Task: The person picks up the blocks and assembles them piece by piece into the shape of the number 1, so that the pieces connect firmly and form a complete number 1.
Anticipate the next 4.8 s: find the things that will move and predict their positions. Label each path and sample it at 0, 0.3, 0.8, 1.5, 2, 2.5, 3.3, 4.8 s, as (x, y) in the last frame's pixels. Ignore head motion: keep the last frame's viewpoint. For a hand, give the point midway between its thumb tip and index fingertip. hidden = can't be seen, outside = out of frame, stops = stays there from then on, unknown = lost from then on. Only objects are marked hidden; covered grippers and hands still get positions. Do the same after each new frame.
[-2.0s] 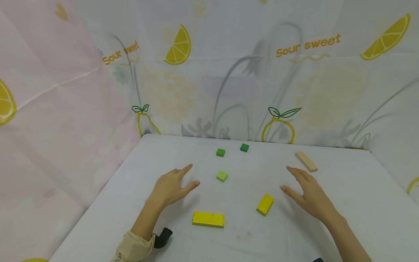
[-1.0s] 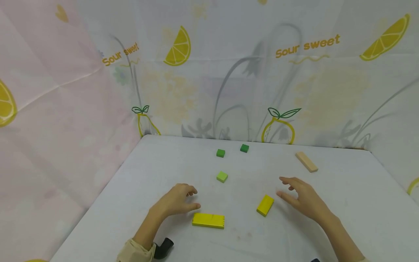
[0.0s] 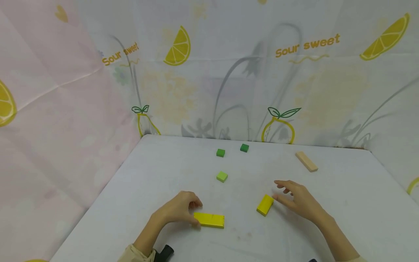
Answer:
long yellow block: (208, 220) (208, 220) (208, 220) (212, 218) (216, 219) (221, 219) (229, 218) (242, 215)
short yellow block: (265, 205) (265, 205) (265, 205) (265, 205) (265, 205) (264, 205) (265, 204) (261, 197)
left hand: (198, 218) (197, 221) (196, 221) (199, 219) (204, 220) (208, 220) (215, 220) (230, 216)
right hand: (271, 190) (270, 192) (269, 196) (268, 199) (266, 202) (261, 206) (259, 208) (256, 199)

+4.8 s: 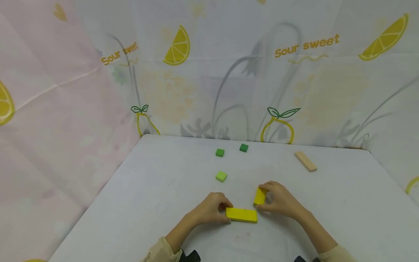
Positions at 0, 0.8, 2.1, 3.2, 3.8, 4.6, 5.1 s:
short yellow block: (261, 196) (253, 196) (249, 198) (245, 199) stops
right hand: (255, 199) (247, 199) (243, 200) stops

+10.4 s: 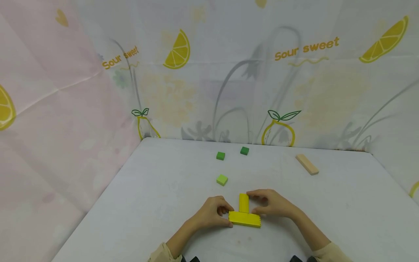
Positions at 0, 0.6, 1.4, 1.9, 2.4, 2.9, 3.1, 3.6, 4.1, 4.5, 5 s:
right hand: (245, 204) (249, 205) (246, 202) (243, 202) (247, 198) (261, 189) (270, 183) (287, 173) (296, 169) (301, 167) (307, 164)

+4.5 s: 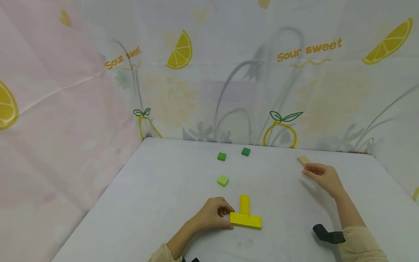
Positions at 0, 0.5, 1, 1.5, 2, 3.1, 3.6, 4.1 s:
right hand: (303, 168) (309, 165) (313, 166) (313, 170) (306, 172) (303, 163) (299, 163) (299, 166)

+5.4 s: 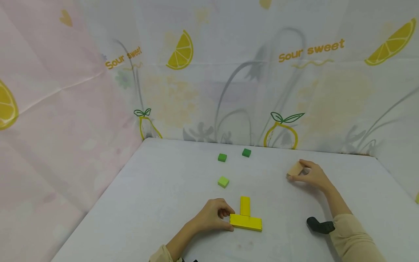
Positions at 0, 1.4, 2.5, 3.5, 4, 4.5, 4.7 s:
long plain wooden block: (295, 170) (274, 171) (257, 171) (249, 172) (247, 174) stops
right hand: (293, 169) (271, 170) (254, 170) (246, 172) (244, 174) stops

